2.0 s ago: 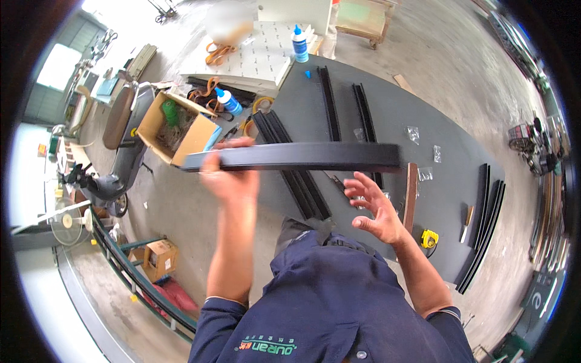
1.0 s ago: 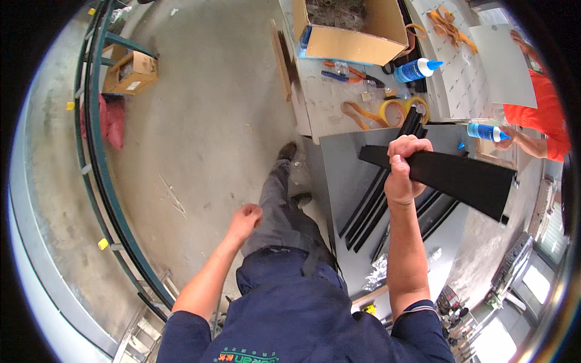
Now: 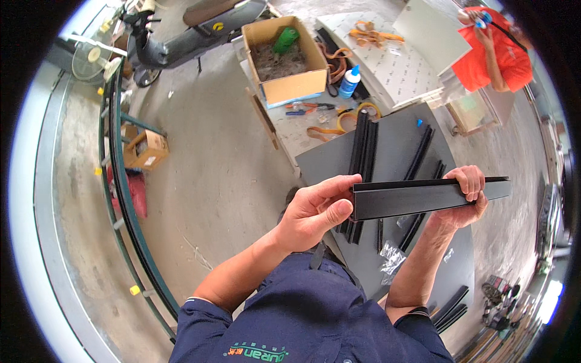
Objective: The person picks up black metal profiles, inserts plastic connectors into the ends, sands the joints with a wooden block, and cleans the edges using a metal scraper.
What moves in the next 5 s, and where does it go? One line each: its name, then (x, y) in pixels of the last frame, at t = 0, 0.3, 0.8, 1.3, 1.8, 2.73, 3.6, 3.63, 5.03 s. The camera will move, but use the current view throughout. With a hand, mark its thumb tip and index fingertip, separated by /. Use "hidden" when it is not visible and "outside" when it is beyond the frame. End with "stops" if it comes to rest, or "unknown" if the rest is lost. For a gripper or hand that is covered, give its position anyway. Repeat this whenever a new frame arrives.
black metal profile: (427, 196) (457, 236) (393, 191) (383, 224) (387, 235) (433, 220) (444, 225) (442, 226) (468, 250)
slim metal file with dark handle: (379, 231) (379, 231) (377, 224) (375, 217) (394, 234) (381, 243) (381, 243) (381, 243) hidden
metal scraper with wooden handle: (429, 317) (429, 317) (429, 317) (429, 317) (429, 317) (422, 313) (418, 275) (418, 274) (518, 284)
left hand: (347, 208)/(361, 176) (387, 252)/(406, 205) (313, 112)/(380, 87) (395, 203)/(397, 163) (399, 206)/(404, 176) (455, 184)/(445, 182) (464, 144)/(463, 188) (462, 142)/(464, 187) (501, 161)/(505, 191)
right hand: (483, 195)/(482, 192) (500, 241)/(499, 234) (379, 233)/(383, 216) (375, 214)/(376, 210) (394, 219)/(388, 222) (423, 313)/(416, 313) (417, 279)/(419, 282) (415, 280)/(418, 283) (451, 262)/(480, 249)

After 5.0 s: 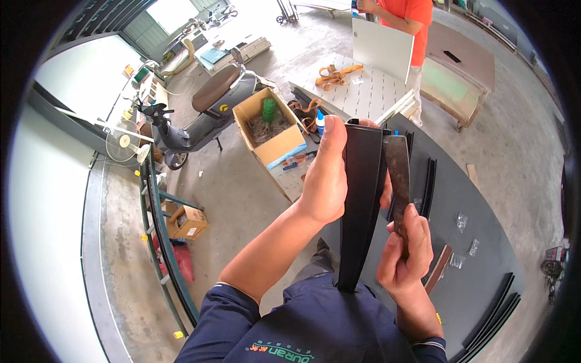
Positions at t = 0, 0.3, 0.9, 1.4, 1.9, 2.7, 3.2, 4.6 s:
black metal profile: (361, 201) (356, 204) (355, 207) (361, 210) (359, 214) (364, 211) (366, 220) (350, 222)
metal scraper with wooden handle: (400, 195) (390, 210) (383, 205) (396, 208) (392, 206) (391, 209) (398, 219) (432, 210)
left hand: (322, 117)/(382, 133) (340, 131)/(378, 133) (324, 127)/(368, 151) (349, 146)/(372, 149) (345, 148)/(374, 156) (351, 147)/(371, 157) (366, 179)/(368, 163) (356, 202)/(370, 192)
right hand: (397, 231)/(408, 203) (386, 238)/(399, 213) (382, 239)/(387, 214) (388, 242)/(404, 219) (389, 238)/(402, 216) (385, 241)/(402, 220) (387, 245)/(405, 226) (448, 224)/(445, 205)

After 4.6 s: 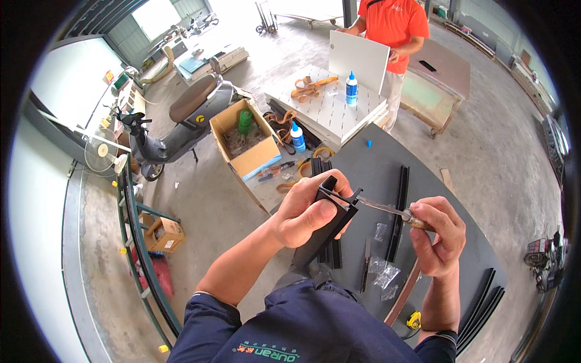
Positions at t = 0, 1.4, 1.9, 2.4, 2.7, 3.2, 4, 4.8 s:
black metal profile: (325, 229) (326, 220) (329, 222) (333, 229) (335, 226) (318, 207) (323, 174) (338, 200)
metal scraper with wooden handle: (399, 214) (382, 227) (359, 218) (353, 214) (353, 199) (354, 218) (381, 211) (373, 239)
left hand: (329, 210)/(343, 200) (312, 190)/(336, 180) (295, 161)/(335, 162) (293, 157)/(331, 167) (308, 168)/(330, 171) (299, 158)/(318, 154) (336, 173)/(326, 149) (345, 207)/(341, 181)
right hand: (419, 226)/(415, 209) (396, 250)/(399, 225) (366, 250)/(371, 224) (353, 246)/(359, 219) (353, 240)/(357, 215) (353, 244)/(361, 219) (386, 234)/(386, 205) (387, 258)/(377, 231)

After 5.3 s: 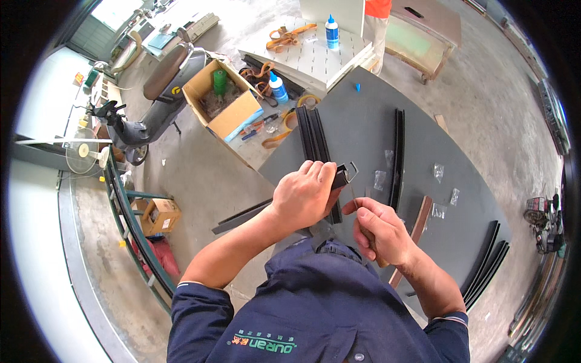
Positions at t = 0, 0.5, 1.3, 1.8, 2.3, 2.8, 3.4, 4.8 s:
black metal profile: (286, 200) (285, 203) (287, 192) (327, 170) (319, 179) (331, 166) (327, 167) (318, 172)
metal scraper with wooden handle: (365, 227) (362, 221) (367, 226) (378, 216) (371, 221) (362, 215) (367, 214) (385, 219)
left hand: (333, 189)/(331, 170) (335, 190)/(332, 174) (342, 184)/(339, 167) (341, 173)/(331, 152) (345, 171)/(335, 157) (330, 173)/(336, 123) (341, 179)/(346, 137) (345, 188)/(359, 159)
right hand: (360, 208)/(346, 212) (355, 210)/(351, 214) (366, 196)/(363, 218) (378, 201)/(372, 226) (374, 205)/(364, 236) (359, 197)/(357, 235) (362, 179)/(354, 203) (365, 182)/(360, 209)

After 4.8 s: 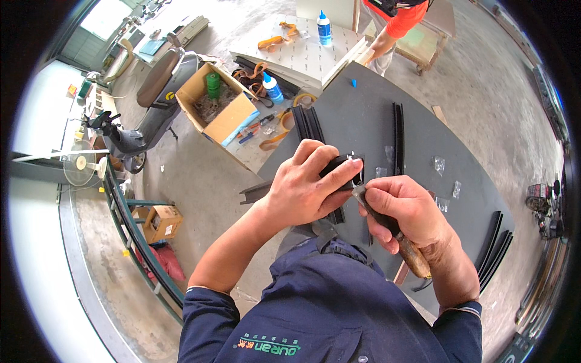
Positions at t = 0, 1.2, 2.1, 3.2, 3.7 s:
black metal profile: (318, 177) (331, 184) (305, 172) (282, 177) (257, 183)
metal scraper with wooden handle: (389, 224) (386, 232) (321, 165) (300, 140) (425, 207)
left hand: (346, 192)/(360, 163) (350, 196)/(351, 155) (250, 117)/(280, 69) (222, 145)/(248, 89) (209, 169)/(228, 116)
right hand: (367, 188)/(363, 214) (395, 192)/(379, 210) (344, 200)/(339, 161) (326, 185)/(326, 135) (416, 218)/(424, 207)

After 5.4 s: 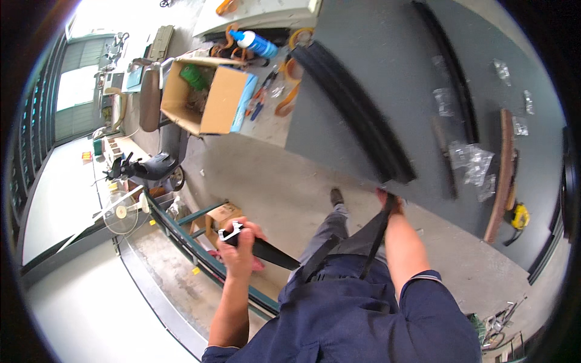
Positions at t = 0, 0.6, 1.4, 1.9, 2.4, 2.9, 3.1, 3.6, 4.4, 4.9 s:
black metal profile: (261, 249) (251, 254) (251, 266) (254, 264) (253, 254) (286, 261) (317, 276) (296, 297) (252, 272) (298, 244)
dark gray drawer: hidden (380, 188) (369, 191) stops
small clear plastic connector: hidden hidden hidden (380, 182) (326, 207) (369, 251) (412, 302) outside (326, 344) (349, 246)
left hand: (247, 228)/(245, 219) (266, 254)/(259, 244) (265, 267)/(260, 256) (267, 264)/(261, 253) (268, 256)/(261, 243) (304, 275)/(288, 243) (337, 293)/(324, 261) (389, 313)/(387, 289) (344, 311)/(327, 276) (321, 270)/(319, 227)
right hand: (397, 180)/(390, 176) (385, 205)/(381, 203) (384, 184)/(384, 179) (376, 180)/(380, 177) (329, 208)/(328, 205) (387, 256)/(385, 253) (415, 310)/(430, 322) (448, 353)/outside (375, 353)/outside (433, 214)/(444, 181)

